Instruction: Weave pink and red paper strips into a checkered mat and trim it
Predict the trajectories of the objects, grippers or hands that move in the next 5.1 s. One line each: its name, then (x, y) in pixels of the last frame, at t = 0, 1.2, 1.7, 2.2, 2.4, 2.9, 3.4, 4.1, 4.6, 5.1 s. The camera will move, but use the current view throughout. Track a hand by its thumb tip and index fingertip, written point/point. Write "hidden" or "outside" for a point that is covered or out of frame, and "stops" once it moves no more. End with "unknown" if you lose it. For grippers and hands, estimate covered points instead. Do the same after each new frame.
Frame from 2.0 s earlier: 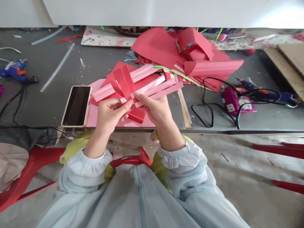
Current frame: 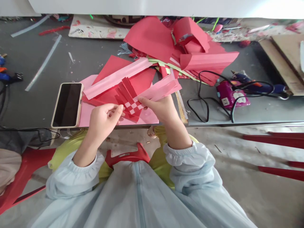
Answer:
woven pink and red paper strip mat: (140, 97) (138, 106) (138, 104) (138, 104) (138, 104) (138, 102) (139, 101) (138, 102) (137, 100) (137, 99)
left hand: (123, 106)/(124, 113) (131, 125)/(140, 117) (130, 125)/(143, 115) (131, 125)/(140, 117) (131, 124)/(139, 115) (135, 122)/(139, 110) (135, 120)/(138, 111) (134, 121)/(137, 109) (132, 120)/(137, 108) (133, 114)/(136, 107)
right hand: (138, 99)/(143, 101) (160, 107)/(157, 109) (151, 112)/(141, 108) (149, 113)/(140, 110) (149, 112)/(141, 108) (145, 113)/(141, 109) (146, 114)/(141, 110) (151, 120)/(144, 121) (157, 116)/(143, 110) (184, 103)/(167, 93)

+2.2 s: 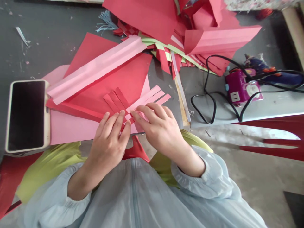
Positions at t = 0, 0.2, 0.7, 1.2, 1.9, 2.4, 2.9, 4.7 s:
woven pink and red paper strip mat: (129, 106) (129, 107) (129, 104) (130, 103) (128, 103) (128, 102) (127, 100) (127, 99)
blue hot glue gun: (268, 72) (268, 72) (268, 72) (268, 72) (268, 72) (268, 72) (268, 72) outside
left hand: (121, 134)/(132, 124) (121, 134)/(131, 122) (127, 130)/(130, 115) (126, 129)/(129, 115) (125, 127)/(129, 113) (122, 127)/(128, 112) (124, 121)/(126, 111) (123, 117)/(125, 113)
right hand: (143, 118)/(132, 114) (143, 118)/(132, 112) (139, 119)/(133, 113) (139, 122)/(133, 116) (147, 135)/(137, 134) (154, 131)/(136, 124) (188, 105)/(166, 92) outside

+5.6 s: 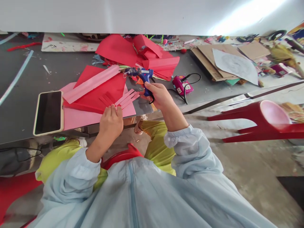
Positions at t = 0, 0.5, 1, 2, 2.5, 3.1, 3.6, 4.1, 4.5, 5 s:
blue hot glue gun: (144, 77) (133, 80) (129, 80) (139, 72) (139, 72) (140, 75) (142, 82) (146, 95) (146, 97) (149, 95)
left hand: (117, 117)/(117, 108) (119, 119)/(118, 111) (123, 118)/(125, 107) (124, 117)/(119, 107) (124, 117)/(118, 106) (123, 117)/(118, 107) (122, 118)/(117, 108) (121, 120)/(118, 108) stops
right hand: (142, 80)/(143, 88) (131, 87)/(134, 92) (130, 91)/(134, 96) (147, 80)/(143, 88) (147, 85)/(142, 88) (148, 92)/(142, 90) (152, 89)/(146, 94) (153, 100)/(152, 103) (155, 101)/(149, 104) (157, 97)/(153, 104)

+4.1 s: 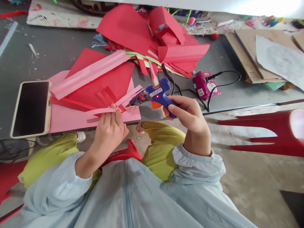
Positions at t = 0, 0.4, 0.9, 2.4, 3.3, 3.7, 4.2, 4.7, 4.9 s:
blue hot glue gun: (156, 95) (155, 98) (160, 96) (153, 106) (152, 108) (154, 107) stops
right hand: (166, 106)/(162, 108) (168, 107)/(158, 109) (172, 102)/(164, 109) (164, 112)/(157, 114) (164, 115)/(156, 114) (167, 112)/(159, 113) (164, 113)/(155, 115) (166, 111)/(157, 112) (166, 112)/(158, 113)

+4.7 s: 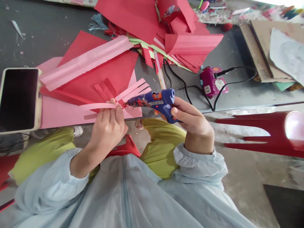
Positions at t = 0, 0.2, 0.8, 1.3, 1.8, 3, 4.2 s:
blue hot glue gun: (157, 102) (156, 102) (155, 102) (168, 97) (197, 73) (201, 71) (201, 72)
right hand: (171, 109)/(160, 109) (171, 110)/(161, 110) (169, 110)/(160, 111) (183, 104)/(173, 110) (202, 87)/(187, 91) (212, 84)/(190, 87) (211, 86)/(190, 87)

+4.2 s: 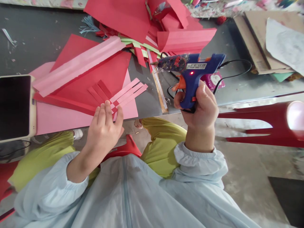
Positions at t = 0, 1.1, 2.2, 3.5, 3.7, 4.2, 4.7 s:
blue hot glue gun: (193, 70) (190, 71) (193, 70) (149, 51) (141, 54) (150, 51) (178, 50)
right hand: (204, 83)/(183, 85) (202, 83)/(182, 86) (203, 85)/(183, 87) (161, 69)/(146, 75) (152, 69)/(141, 75) (159, 68)/(147, 73) (182, 72)/(177, 68)

